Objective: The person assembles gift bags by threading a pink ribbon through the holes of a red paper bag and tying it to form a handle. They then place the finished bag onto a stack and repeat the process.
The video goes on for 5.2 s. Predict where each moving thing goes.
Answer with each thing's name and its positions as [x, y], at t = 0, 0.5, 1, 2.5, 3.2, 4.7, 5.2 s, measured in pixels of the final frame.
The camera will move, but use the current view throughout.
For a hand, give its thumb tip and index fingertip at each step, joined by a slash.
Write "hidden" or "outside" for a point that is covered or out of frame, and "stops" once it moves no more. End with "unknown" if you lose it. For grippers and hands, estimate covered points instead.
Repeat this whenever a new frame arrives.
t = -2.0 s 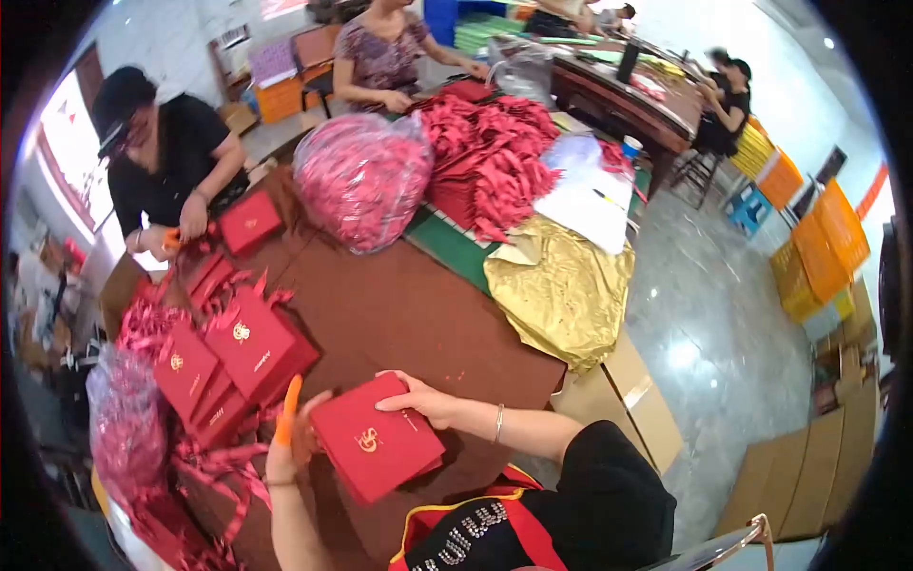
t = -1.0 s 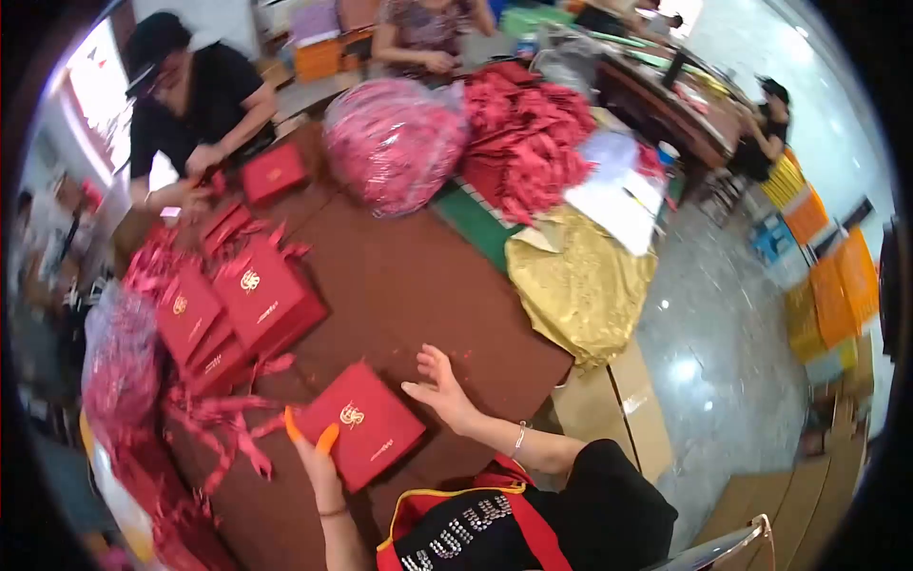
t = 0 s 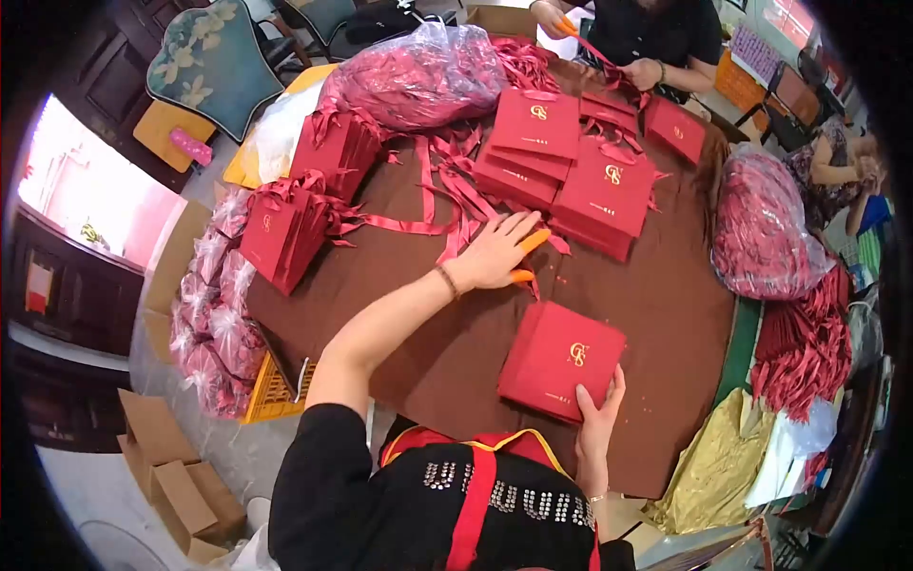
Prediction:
stack of red paper bags: [562, 361] [570, 356] [559, 361] [563, 349] [529, 365] [586, 298] [568, 309]
red paper bag: hidden hidden hidden hidden hidden [592, 297] [578, 313]
pile of pink ribbons: [464, 200] [420, 178] [396, 203] [447, 208] [400, 233] [455, 218] [455, 218]
left hand: [525, 270]/[535, 232] [490, 253]/[493, 233] [454, 214]/[461, 186] [454, 290]/[437, 244] [520, 252]/[500, 246] [496, 307]/[504, 291] [498, 337]/[506, 326]
right hand: [578, 382]/[614, 354] [583, 383]/[608, 361] [586, 380]/[608, 360] [588, 376]/[616, 352] [557, 334]/[593, 293] [618, 286]/[648, 265] [578, 296]/[604, 263]

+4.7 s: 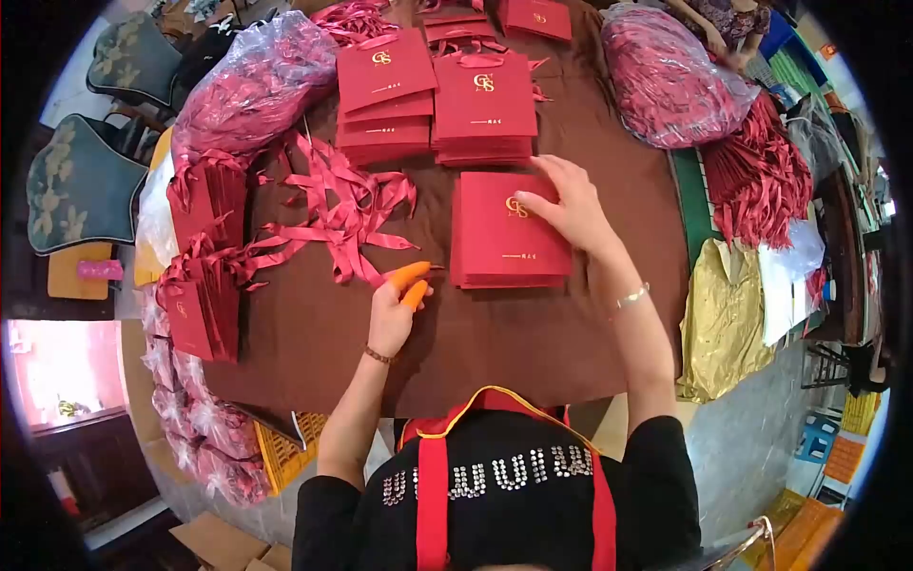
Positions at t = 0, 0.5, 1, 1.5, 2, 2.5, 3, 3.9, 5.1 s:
stack of red paper bags: [511, 228] [498, 247] [509, 238] stops
red paper bag: [516, 224] [510, 247] [499, 319] [487, 366] [486, 372] [486, 372] [487, 373] [490, 377] [452, 382]
pink ribbon: [369, 271] [379, 280] [380, 282] [400, 321] [400, 327] [398, 326] [401, 329] [403, 321] [411, 358]
left hand: [424, 279]/[425, 259] [440, 309]/[443, 293] [427, 313]/[430, 291] [444, 349]/[444, 340] [451, 350]/[450, 341] [450, 350]/[449, 344] [452, 352]/[452, 345] [467, 353]/[464, 348] [466, 330]/[473, 332]
right hand: [538, 202]/[561, 167] [502, 230]/[513, 185] [523, 286]/[529, 270] [491, 342]/[485, 331] [488, 341]/[477, 334] [487, 342]/[474, 338] [485, 342]/[473, 335] [489, 344]/[479, 333] [467, 376]/[464, 364]

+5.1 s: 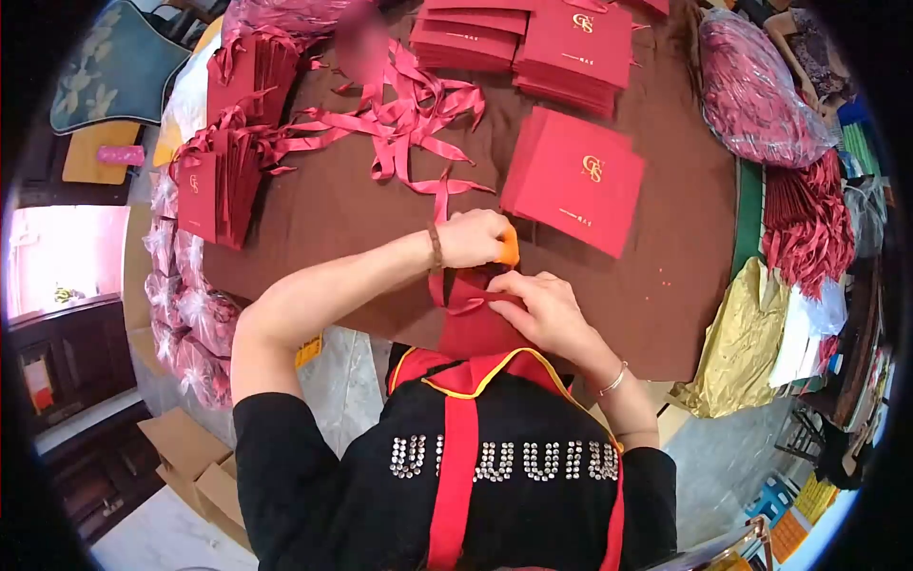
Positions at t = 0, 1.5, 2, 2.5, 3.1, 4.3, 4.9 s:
red paper bag: [479, 314] [495, 318] [496, 319] [501, 321] [511, 327] [486, 331] [479, 329]
pink ribbon: [438, 278] [497, 239] [494, 247] [485, 248] [487, 246] [491, 311] [470, 317]
left hand: [507, 262]/[512, 267] [506, 277]/[516, 267] [505, 270]/[511, 230] [495, 301]/[503, 287] [510, 296]/[530, 271] [503, 289]/[505, 284] [508, 289]/[504, 285]
right hand: [498, 312]/[498, 297] [535, 322]/[540, 292] [543, 302]/[545, 294] [535, 296]/[535, 295] [537, 299]/[537, 294] [515, 308]/[534, 301] [517, 313]/[530, 306]

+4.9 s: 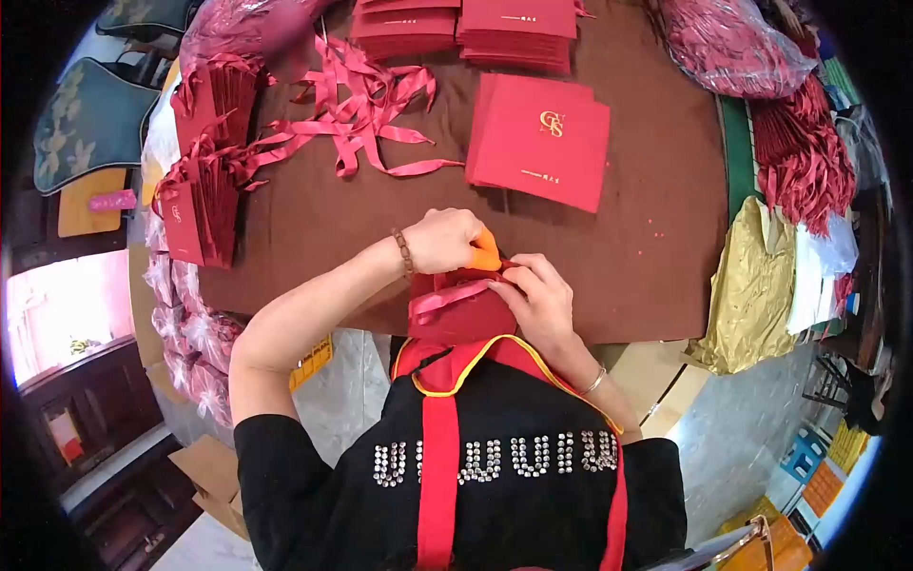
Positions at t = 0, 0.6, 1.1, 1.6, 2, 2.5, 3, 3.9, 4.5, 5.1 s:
red paper bag: [459, 307] [458, 311] [455, 306] [447, 296] [456, 304] [476, 289] [473, 290] [488, 297] [489, 306] [473, 312]
pink ribbon: [449, 295] [444, 294] [458, 303] [472, 258] [488, 206] [487, 204] [488, 199] [499, 206] [497, 209] [495, 218]
pink ribbon: hidden hidden hidden hidden hidden [407, 166] [364, 169] [378, 203] [384, 205] [386, 193]
left hand: [483, 261]/[480, 258] [489, 256]/[486, 255] [496, 232]/[489, 230] [474, 157]/[483, 162] [443, 249]/[460, 221] [412, 218]/[413, 204] [416, 191]/[411, 184] [460, 269]/[455, 264] [466, 270]/[459, 268] [472, 277]/[471, 261]
right hand: [496, 284]/[509, 275] [496, 281]/[502, 269] [498, 289]/[497, 277] [493, 296]/[492, 272] [478, 281]/[485, 249] [534, 246]/[541, 245] [493, 255]/[494, 243] [491, 260]/[493, 251] [492, 272]/[489, 259] [493, 281]/[497, 270]

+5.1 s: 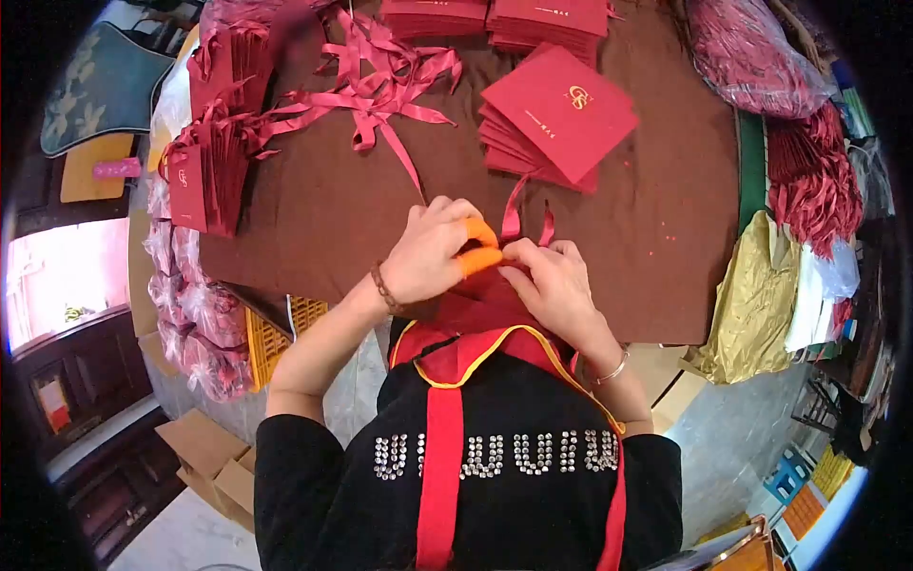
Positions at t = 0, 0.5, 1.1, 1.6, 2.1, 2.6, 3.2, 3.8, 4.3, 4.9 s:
red paper bag: [485, 297] [476, 297] [480, 291] [500, 283] [502, 286] [488, 277] [498, 285] [500, 300] [515, 305] [508, 299]
pink ribbon: [515, 204] [509, 212] [521, 228] [513, 200] [515, 204] [501, 195] [490, 201] [464, 217] [495, 204] [487, 196]
pink ribbon: [407, 168] [440, 254] [458, 259] [437, 210] [441, 200] [441, 226] [424, 242] [419, 260] [444, 250] [429, 258]
left hand: [487, 262]/[487, 245] [473, 255]/[467, 249] [509, 203]/[503, 200] [414, 156]/[391, 147] [392, 158]/[368, 156] [381, 152]/[377, 139] [505, 266]/[512, 240] [516, 266]/[527, 238] [507, 258]/[522, 233] [506, 269]/[527, 245]
right hand: [507, 268]/[512, 258] [499, 276]/[496, 264] [505, 276]/[504, 265] [550, 277]/[561, 251] [545, 281]/[564, 268] [542, 264]/[546, 258] [534, 268]/[535, 260] [537, 268]/[534, 264] [525, 272]/[524, 260] [515, 277]/[518, 259]

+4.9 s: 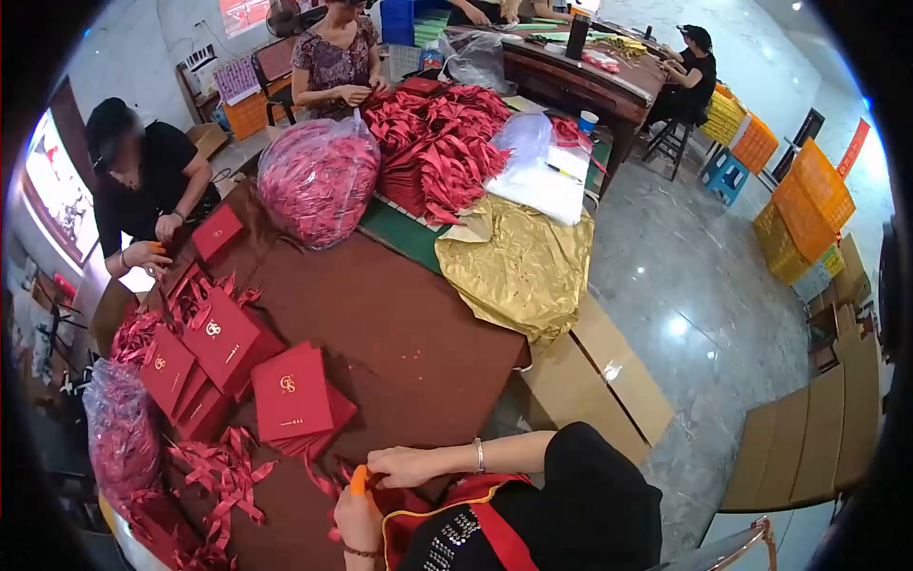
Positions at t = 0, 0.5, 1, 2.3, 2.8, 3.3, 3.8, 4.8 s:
red paper bag: [397, 500] [393, 501] [381, 508] [370, 517] [377, 508] [367, 524] stops
pink ribbon: [320, 478] [317, 480] [313, 480] [319, 472] [340, 482] [323, 492] [301, 490] [306, 486]
pink ribbon: [337, 531] [349, 523] [360, 514] [362, 531] [377, 514] [373, 532] stops
left hand: [371, 492]/[360, 474] [368, 498]/[355, 483] [367, 498]/[358, 493] [358, 493]/[362, 493] [328, 478]/[331, 477] [292, 494]/[299, 491] [334, 510]/[331, 509] [334, 495]/[332, 482]
right hand: [381, 489]/[373, 480] [382, 489]/[372, 480] [380, 499]/[377, 487] [378, 496]/[374, 492] [379, 492]/[374, 485] [382, 501]/[370, 494] stops

